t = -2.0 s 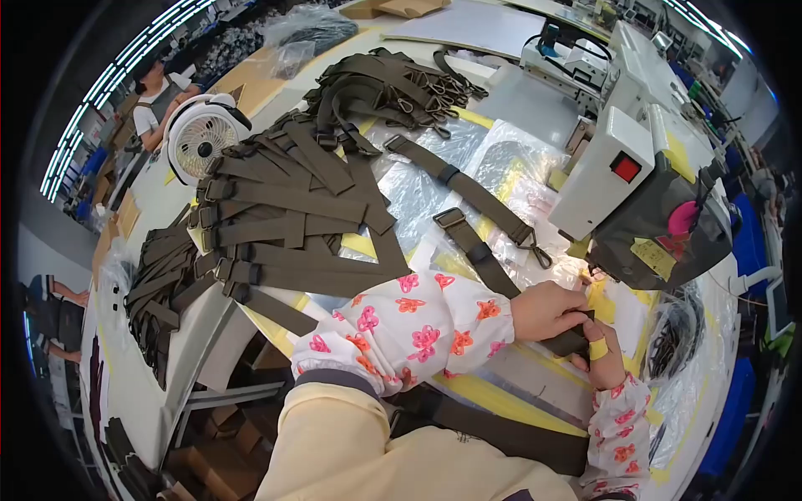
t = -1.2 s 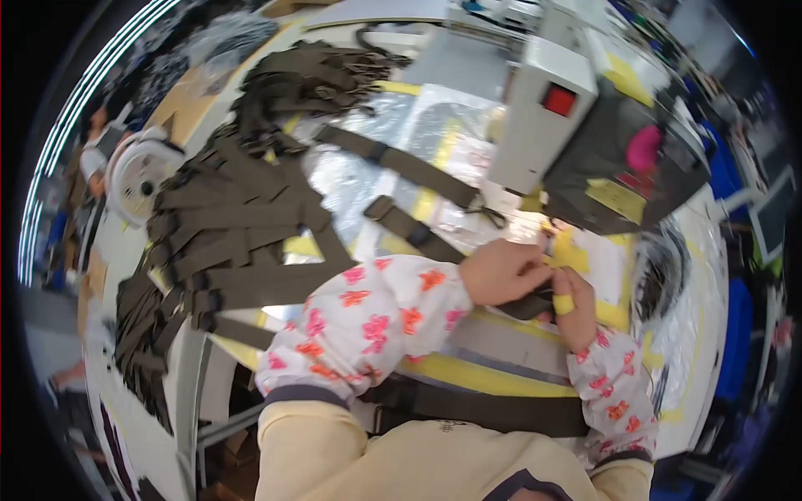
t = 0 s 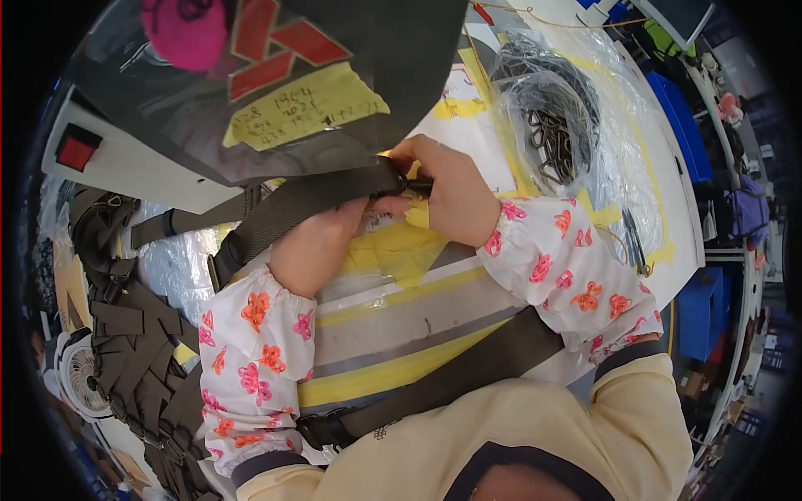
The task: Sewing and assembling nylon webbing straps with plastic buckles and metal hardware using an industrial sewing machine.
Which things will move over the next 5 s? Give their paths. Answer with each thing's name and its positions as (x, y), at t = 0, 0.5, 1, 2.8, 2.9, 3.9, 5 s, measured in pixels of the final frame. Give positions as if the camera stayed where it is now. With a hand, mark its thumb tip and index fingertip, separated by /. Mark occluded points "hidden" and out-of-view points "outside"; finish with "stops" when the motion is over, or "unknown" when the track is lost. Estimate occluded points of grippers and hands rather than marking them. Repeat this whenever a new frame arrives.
olive webbing strap with buckle: (301, 200) (304, 197) (283, 207) (241, 227) (241, 227) (249, 193) (234, 215)
metal snap hook: (419, 187) (395, 173) (385, 162) hidden hidden hidden hidden
left hand: (355, 212)/(364, 191) (366, 218)/(375, 189) (360, 227)/(369, 203) (331, 211)/(350, 189) (330, 210)/(350, 189) (349, 192)/(364, 168) (330, 199)/(351, 181)
right hand: (384, 207)/(394, 158) (402, 182)/(386, 155) (401, 203)/(385, 182) (402, 194)/(396, 191) (402, 193)/(396, 190) (436, 183)/(397, 165) (409, 186)/(392, 175)

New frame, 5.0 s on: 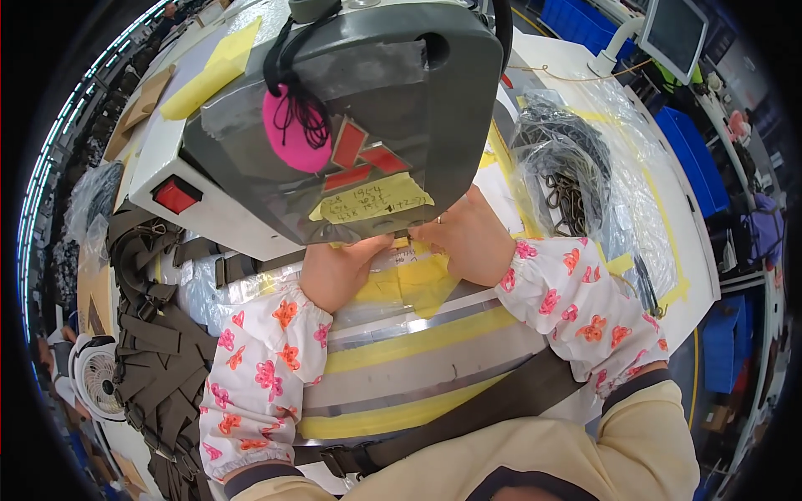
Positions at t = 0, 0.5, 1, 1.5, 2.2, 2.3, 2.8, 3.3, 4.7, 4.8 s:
olive webbing strap with buckle: (278, 259) (268, 253) (321, 251) (250, 247) stops
olive webbing strap with buckle: hidden hidden hidden hidden (386, 351) (356, 320) (314, 302) (297, 308) (332, 318) (326, 322)
metal snap hook: hidden hidden (409, 239) (323, 264) (337, 259) stops
left hand: (368, 253)/(388, 238) (367, 252)/(380, 236) (229, 285)/(230, 259) (185, 259)/(187, 239) (279, 393)/(280, 368) (253, 362)/(256, 340) (399, 308)/(402, 275) (405, 272)/(403, 266) (406, 288)/(414, 253) (406, 284)/(410, 255)
right hand: (439, 245)/(424, 234) (447, 237)/(429, 233) (433, 248)/(422, 233) (375, 306)/(358, 285) (502, 321)/(507, 310) (530, 257)/(529, 249) (560, 194)/(552, 182) (440, 265)/(445, 247) (421, 254)/(424, 284) (422, 252)/(424, 281)

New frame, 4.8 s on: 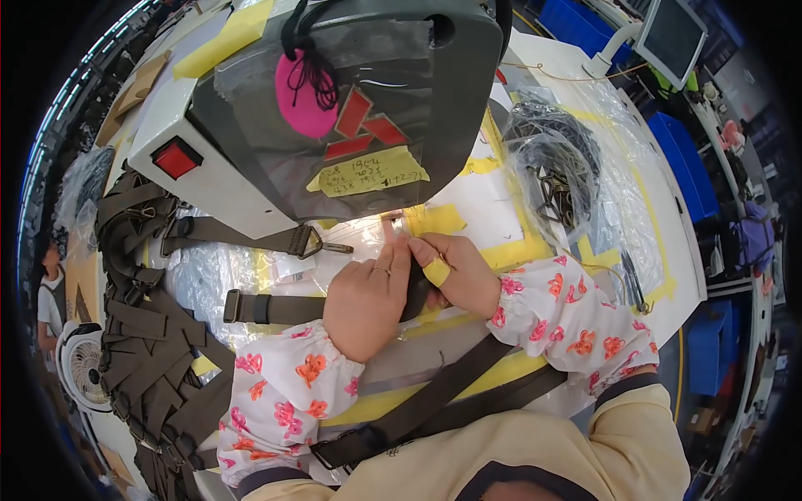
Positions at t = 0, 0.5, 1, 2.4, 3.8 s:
olive webbing strap with buckle: (313, 309) (309, 304) (349, 286) (336, 243) (294, 243)
metal snap hook: hidden (414, 269) (456, 280) (413, 232) hidden
left hand: (395, 272)/(400, 243) (397, 258)/(393, 253) (385, 265)/(395, 233) (394, 259)/(400, 241) (369, 247)/(385, 228)
right hand: (413, 240)/(413, 270) (411, 248)/(418, 257) (413, 229)/(401, 252) (419, 235)/(407, 210) (427, 246)/(418, 236)

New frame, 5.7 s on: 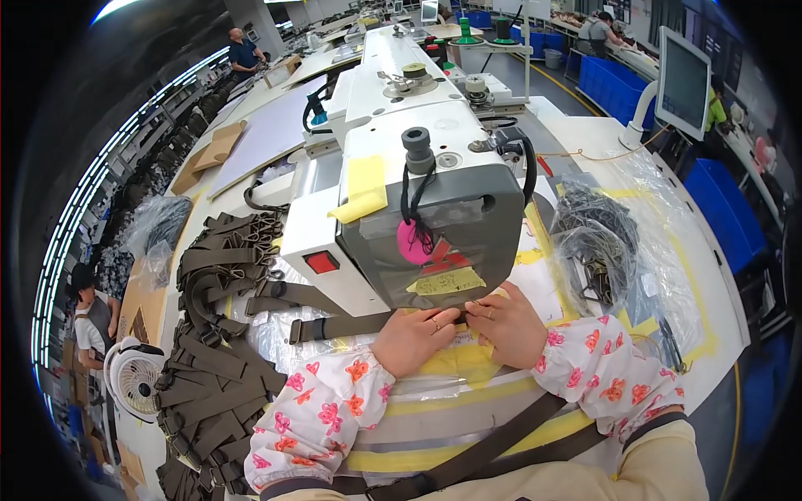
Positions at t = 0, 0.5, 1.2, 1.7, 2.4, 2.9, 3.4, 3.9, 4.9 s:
olive webbing strap with buckle: (363, 324) (354, 316) (329, 311) (374, 321) (317, 298) stops
olive webbing strap with buckle: (474, 460) (474, 460) (474, 460) (474, 460) (468, 468) (423, 394) (368, 351) (372, 348) (366, 344)
metal snap hook: hidden hidden hidden (460, 317) (412, 313) stops
metal snap hook: hidden hidden hidden hidden hidden hidden hidden (595, 266) (491, 319)
left hand: (443, 339)/(446, 330) (428, 324)/(442, 318) (397, 324)/(407, 305) (289, 325)/(300, 302) (377, 462)/(366, 442) (311, 407)/(310, 405) (450, 366)/(453, 333) (478, 340)/(466, 334) (468, 331)/(454, 326)
right hand: (482, 338)/(472, 320) (483, 326)/(472, 315) (488, 310)/(480, 309) (473, 325)/(466, 317) (539, 435)/(524, 405) (541, 381)/(538, 369) (597, 283)/(592, 276) (595, 254)/(598, 252) (484, 328)/(494, 322)

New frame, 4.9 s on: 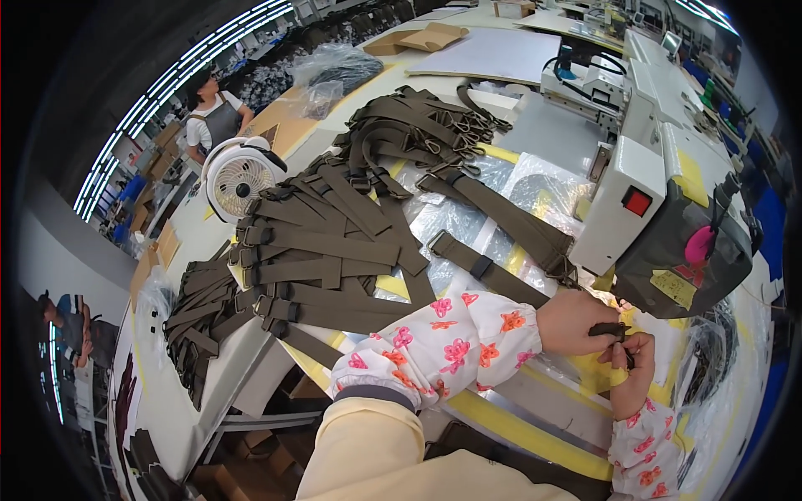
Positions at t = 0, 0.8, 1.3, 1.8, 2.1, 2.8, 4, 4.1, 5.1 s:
olive webbing strap with buckle: (514, 287) (516, 300) (503, 321) (529, 359) (530, 361) (533, 327) (547, 296) (548, 297) (521, 274)
metal snap hook: (623, 341) (595, 338) (594, 343) (593, 349) (593, 353) (612, 369) (627, 333) (627, 334) hidden
left hand: (606, 337)/(598, 325) (590, 333)/(592, 325) (579, 344)/(602, 330) (594, 335)/(583, 337) (599, 337)/(589, 342) (583, 387)/(603, 379) (587, 329)/(603, 323) (588, 332)/(604, 324) (583, 329)/(597, 323)
right hand: (613, 344)/(622, 345) (595, 339)/(582, 350) (605, 338)/(587, 350) (608, 335)/(594, 353) (608, 338)/(602, 352) (632, 315)/(612, 325) (613, 337)/(619, 313) (614, 337)/(619, 314) (604, 348)/(607, 329)

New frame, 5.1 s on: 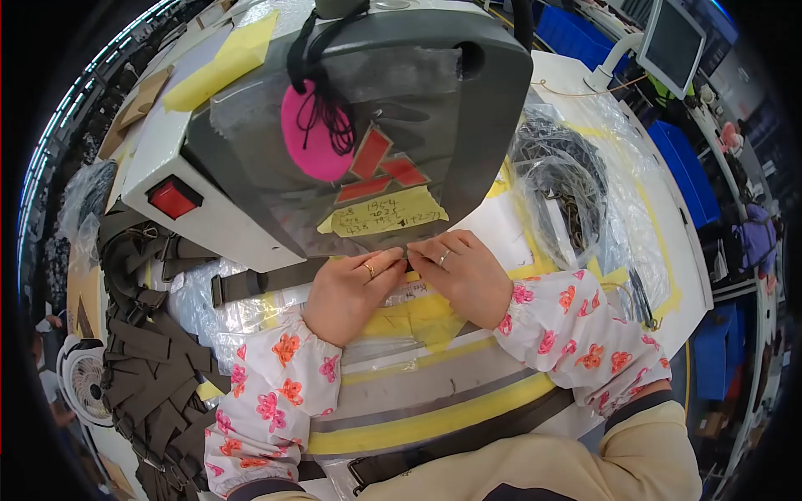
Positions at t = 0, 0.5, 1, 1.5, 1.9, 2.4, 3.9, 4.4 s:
olive webbing strap with buckle: (298, 274) (304, 277) (293, 278) (296, 269) (288, 245) (291, 242) (244, 267) (305, 255)
left hand: (392, 280)/(401, 263) (389, 284)/(402, 263) (377, 275)/(390, 256) (387, 269)/(393, 251) (389, 246)/(393, 231) (394, 249)/(394, 238) (375, 259)/(386, 248) (281, 282)/(279, 254)
right hand: (434, 278)/(419, 259) (435, 276)/(424, 262) (434, 270)/(422, 259) (446, 268)/(427, 251) (456, 250)/(427, 233) (452, 253)/(428, 234) (441, 259)/(427, 253) (444, 249)/(431, 239)

